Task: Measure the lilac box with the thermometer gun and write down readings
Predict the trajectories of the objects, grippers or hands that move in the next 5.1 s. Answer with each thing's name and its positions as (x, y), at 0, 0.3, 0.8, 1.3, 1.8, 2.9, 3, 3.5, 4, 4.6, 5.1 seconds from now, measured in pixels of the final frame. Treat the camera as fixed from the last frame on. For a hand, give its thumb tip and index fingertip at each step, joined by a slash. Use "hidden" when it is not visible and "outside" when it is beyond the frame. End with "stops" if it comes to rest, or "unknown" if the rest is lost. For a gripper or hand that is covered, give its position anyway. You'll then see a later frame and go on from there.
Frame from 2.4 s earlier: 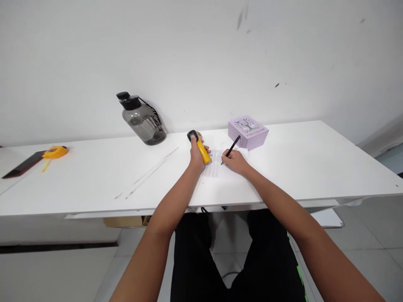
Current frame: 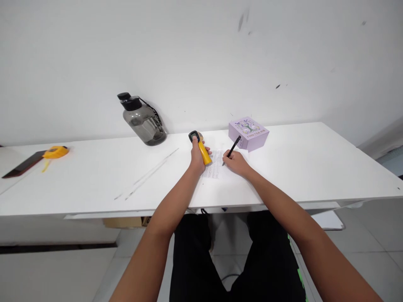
yellow and black thermometer gun: (200, 146) (200, 146) (197, 146) (194, 143) (194, 143) (196, 143) (196, 142) (193, 140) (204, 143) stops
lilac box: (249, 133) (249, 133) (249, 133) (249, 133) (249, 133) (247, 134) (247, 133) (264, 121) (249, 124) (233, 129) (231, 130)
black pen: (232, 149) (233, 150) (233, 150) (236, 152) (235, 161) (221, 163) stops
left hand: (193, 134)/(204, 142) (192, 135)/(204, 142) (187, 136)/(201, 141) (182, 133)/(198, 137) (183, 133)/(199, 138) (185, 133)/(202, 138) (186, 132)/(203, 138) (183, 133)/(202, 133) (195, 134)/(216, 142) stops
right hand: (224, 159)/(225, 160) (223, 157)/(224, 159) (223, 157)/(224, 159) (224, 158)/(228, 161) (230, 155)/(229, 153) (240, 143)/(266, 129) (242, 142)/(265, 129) (275, 130)/(263, 131) (260, 131)/(250, 133) (242, 135)/(235, 136) (240, 136)/(234, 138)

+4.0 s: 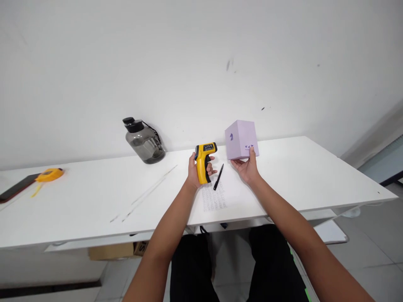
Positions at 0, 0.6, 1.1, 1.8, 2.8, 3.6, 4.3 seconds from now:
yellow and black thermometer gun: (203, 159) (203, 159) (202, 159) (203, 159) hidden (196, 169) (196, 169)
lilac box: (242, 140) (228, 145) (226, 146) (226, 146) (246, 144) (248, 155) (248, 155)
black pen: (219, 177) (219, 177) (219, 177) (219, 177) (219, 177) (219, 177) (232, 169)
right hand: (252, 146)/(244, 148) (237, 150)/(231, 152) (235, 152)/(229, 153) (236, 151)/(229, 153) (241, 153)/(258, 143) (229, 174)/(217, 169) (237, 179)/(237, 177)

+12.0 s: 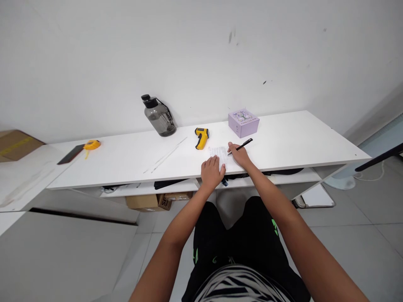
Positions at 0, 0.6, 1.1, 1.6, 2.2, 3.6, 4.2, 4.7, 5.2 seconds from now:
lilac box: (243, 122) (243, 122) (243, 122) (243, 122) (243, 122) (242, 122) (245, 122) (242, 115) (235, 117)
black pen: (241, 146) (241, 146) (241, 147) (232, 153) (221, 149) (223, 135) stops
left hand: (222, 165)/(220, 157) (222, 165)/(219, 158) (222, 165)/(219, 157) (222, 165)/(219, 157) (221, 163)/(220, 157) (222, 163)/(211, 150) (222, 162)/(212, 153) (213, 138)/(200, 135) (201, 131)/(199, 131)
right hand: (229, 142)/(229, 153) (229, 142)/(228, 151) (228, 143)/(228, 150) (232, 147)/(231, 143) (236, 144)/(233, 139) (234, 129)/(258, 120) (241, 122)/(263, 124) (249, 120)/(245, 123) (246, 121)/(237, 120)

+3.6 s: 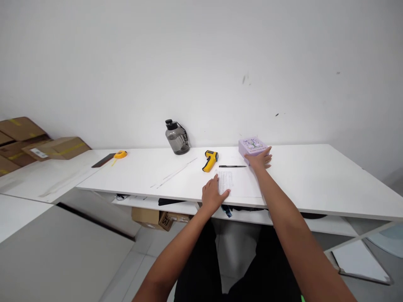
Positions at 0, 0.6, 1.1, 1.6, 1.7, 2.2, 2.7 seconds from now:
yellow and black thermometer gun: (211, 159) (211, 159) (212, 155) (208, 156) (209, 151) (221, 150) (224, 152)
lilac box: (253, 149) (256, 150) (253, 143) (245, 144) stops
left hand: (228, 190)/(219, 174) (227, 189)/(219, 177) (223, 162)/(211, 157) (211, 154)/(210, 153) (210, 148)/(213, 150) (226, 152)/(228, 150) (228, 152)/(230, 152)
right hand: (245, 155)/(271, 148) (252, 149)/(276, 153) (260, 149)/(257, 151) (257, 149)/(248, 146) (257, 148)/(248, 146) (254, 147)/(255, 150) (256, 149)/(248, 152)

